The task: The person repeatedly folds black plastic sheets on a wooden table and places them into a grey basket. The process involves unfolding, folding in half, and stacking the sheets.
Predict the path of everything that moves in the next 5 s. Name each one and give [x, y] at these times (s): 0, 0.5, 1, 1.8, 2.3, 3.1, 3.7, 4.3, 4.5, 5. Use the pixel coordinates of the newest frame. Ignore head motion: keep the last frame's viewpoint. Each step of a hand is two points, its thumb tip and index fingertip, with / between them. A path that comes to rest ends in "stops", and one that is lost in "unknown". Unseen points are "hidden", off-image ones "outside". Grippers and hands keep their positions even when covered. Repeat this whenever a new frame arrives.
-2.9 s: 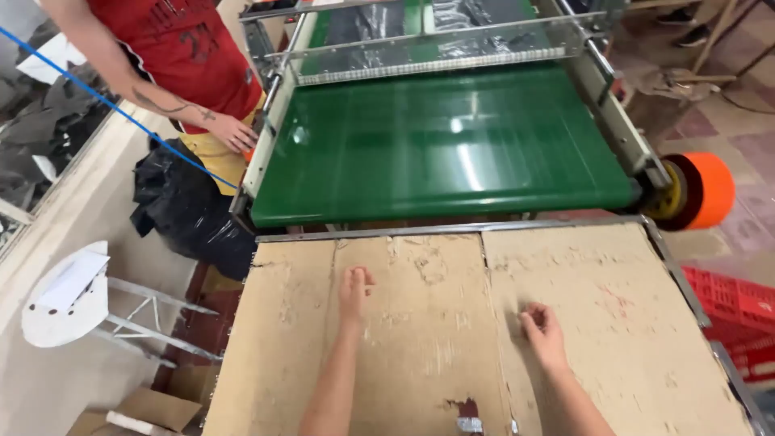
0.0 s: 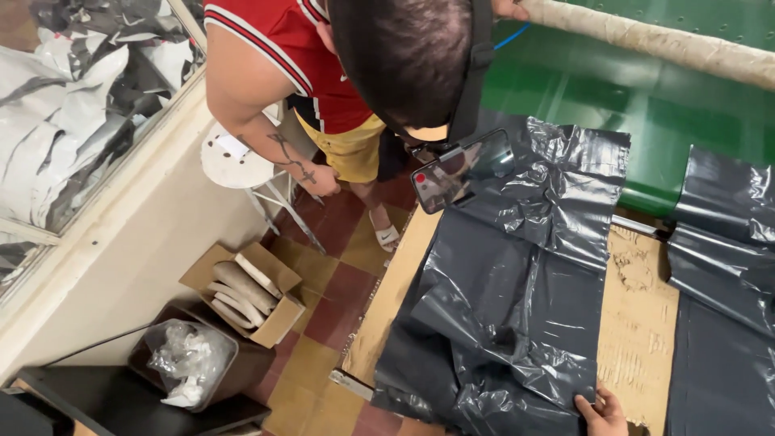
black plastic sheet: [515, 279] [512, 287] [542, 308] [525, 301] [518, 315] [517, 319] outside [522, 307] [536, 288] [525, 282]
right hand: [577, 394]/[593, 391] [572, 391]/[586, 379] [576, 422]/[590, 423] [540, 367]/[549, 321] outside [547, 426]/[574, 417] outside [639, 284]/[642, 270] [587, 242]/[594, 240] [565, 222]/[584, 212]

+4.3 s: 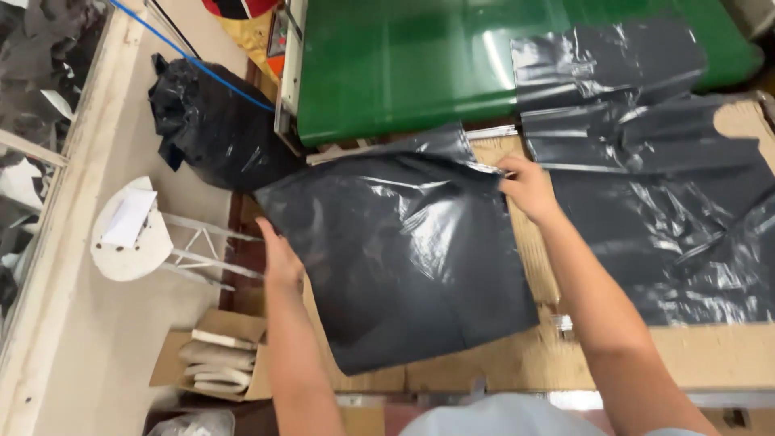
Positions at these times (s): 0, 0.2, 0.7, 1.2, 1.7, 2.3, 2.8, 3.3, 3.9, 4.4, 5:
black plastic sheet: [406, 254] [418, 234] [422, 233] [408, 266] [416, 273] [440, 304] [416, 311] stops
black plastic sheet: [648, 182] [648, 182] [648, 182] [648, 182] [648, 182] [648, 182] [648, 182] [621, 171] [632, 212] [606, 283] [610, 290]
left hand: [256, 216]/[301, 214] [335, 214]/[319, 186] [402, 224]/[391, 221] [322, 230]/[355, 233] [378, 351]/[372, 325] [362, 279]/[392, 290] [399, 283]/[382, 263] [634, 303]/[634, 269] [603, 326]/[606, 323] outside [526, 413]/[519, 407]
right hand: [498, 183]/[493, 170] [460, 164]/[466, 160] [444, 155]/[457, 138] [489, 271]/[482, 266] [460, 331]/[442, 295] [465, 343]/[459, 337] [657, 302]/[657, 294] [747, 191]/outside [764, 277]/outside [728, 418]/[736, 414] outside

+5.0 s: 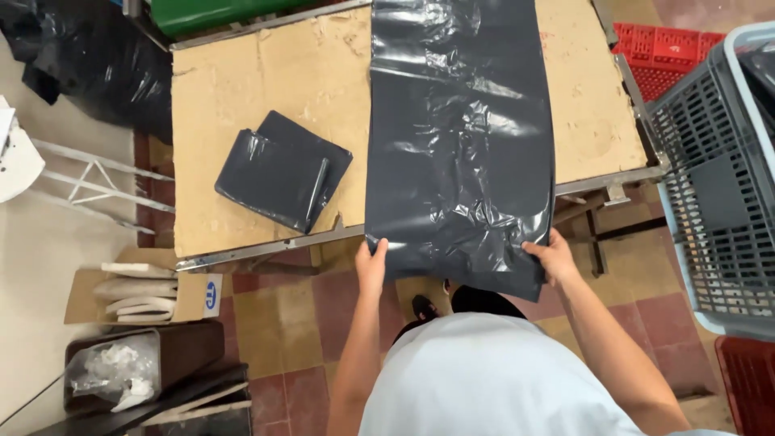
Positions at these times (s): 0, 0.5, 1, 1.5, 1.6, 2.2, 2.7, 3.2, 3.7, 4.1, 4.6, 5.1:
black plastic sheet: [285, 172] [285, 172] [285, 172] [285, 172] [285, 172] [285, 172] [285, 172] [285, 172] [285, 172] [285, 172] [291, 181] [299, 179]
black plastic sheet: [460, 139] [498, 183] [457, 83] [456, 92] [459, 92] [454, 123] [459, 125] [494, 136] [523, 130] [528, 118] [490, 145] [371, 146]
left hand: [385, 241]/[383, 240] [383, 283]/[402, 248] [373, 54]/[354, 33] [379, 71]/[356, 52] [395, 64]/[382, 46] [341, 92]/[372, 99] [408, 201]/[409, 175] [473, 106]/[474, 137] [481, 101]/[461, 105] [499, 95]/[494, 88] [223, 172]/[219, 174] [261, 153]/[253, 150]
right hand: [521, 243]/[530, 233] [708, 255]/[687, 220] [538, 1]/[532, 10] [489, 13]/outside [488, 19]/outside [525, 116]/[521, 113] [482, 155]/[477, 138] [491, 193]/[486, 189] [543, 165]/[535, 174] [550, 121]/[556, 89] [523, 130]/[535, 131] [408, 125]/[408, 117]

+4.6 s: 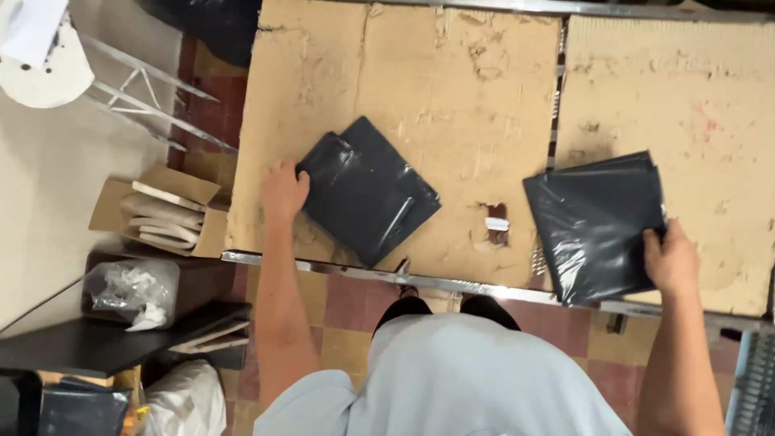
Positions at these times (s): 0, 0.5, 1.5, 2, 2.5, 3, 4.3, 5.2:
black plastic sheet: [599, 228] [482, 206] [376, 182] [378, 189] [461, 236] outside outside outside
left hand: [302, 170]/[294, 165] [346, 155]/[338, 148] [363, 169]/[333, 135] [370, 146]/[359, 127] [468, 201]/[470, 193] [565, 233]/[568, 224] [482, 217]/[483, 209] [382, 150]/[379, 155]
right hand: [649, 231]/[662, 237] [537, 209]/[537, 193] [344, 263]/[335, 234] [358, 258]/[356, 221] [494, 258]/[491, 233] outside [627, 216]/[684, 198] [531, 202]/[576, 184]

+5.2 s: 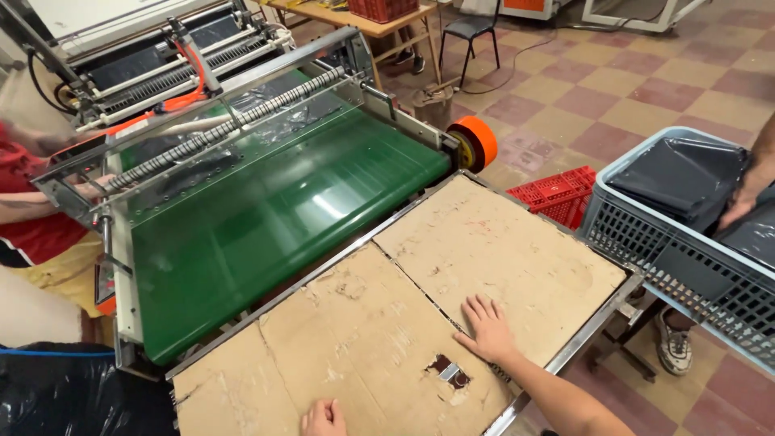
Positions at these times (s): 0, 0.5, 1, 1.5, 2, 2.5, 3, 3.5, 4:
black plastic sheet: [182, 155] [182, 155] [182, 155] [182, 155] [182, 155] [224, 255] [236, 328] [289, 416] [297, 414]
black plastic sheet: [279, 107] [279, 107] [279, 107] [279, 107] [279, 107] [382, 188] [436, 226] [480, 250] [480, 250]
left hand: [333, 399]/[334, 405] [334, 399]/[335, 406] [334, 399]/[335, 407] [333, 399]/[331, 406] [281, 339]/[285, 343] [234, 330]/[253, 319] [257, 409]/[253, 399] outside [299, 408]/[290, 401]
right hand: [452, 334]/[463, 301] [452, 333]/[462, 301] [451, 333]/[460, 301] [450, 332]/[460, 302] [444, 253]/[444, 254] [410, 203]/[406, 217] [509, 270]/[513, 281] outside/[427, 430] [419, 424]/[417, 406]

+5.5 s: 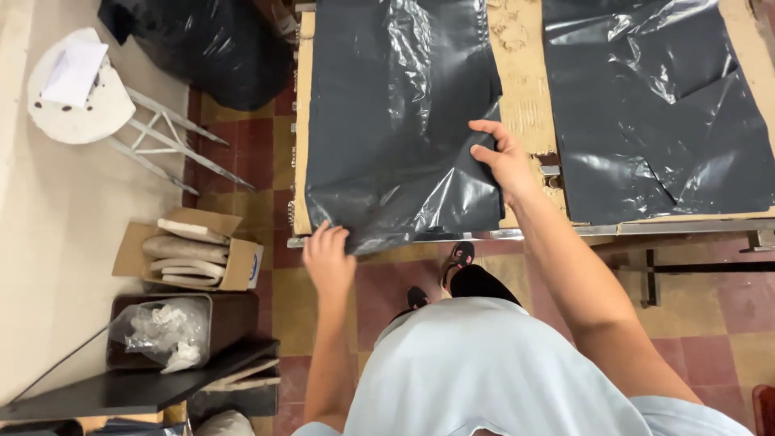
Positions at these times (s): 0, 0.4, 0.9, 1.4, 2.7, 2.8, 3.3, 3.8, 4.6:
black plastic sheet: [406, 121] [439, 136] outside outside outside outside outside outside outside
left hand: [346, 253]/[348, 236] [324, 317]/[332, 297] [263, 5]/[312, 8] [340, 77]/[327, 85] [372, 183]/[362, 166] [413, 144]/[406, 126] [445, 131]/[435, 105] [337, 84]/[392, 92] [383, 217]/[381, 212]
right hand: [471, 153]/[470, 125] [637, 246]/[596, 234] [535, 17]/[529, 22] [487, 49]/[494, 45] [511, 161]/[525, 150] [473, 167]/[471, 146] [469, 38]/outside [503, 76]/[509, 68] [443, 226]/[429, 185]

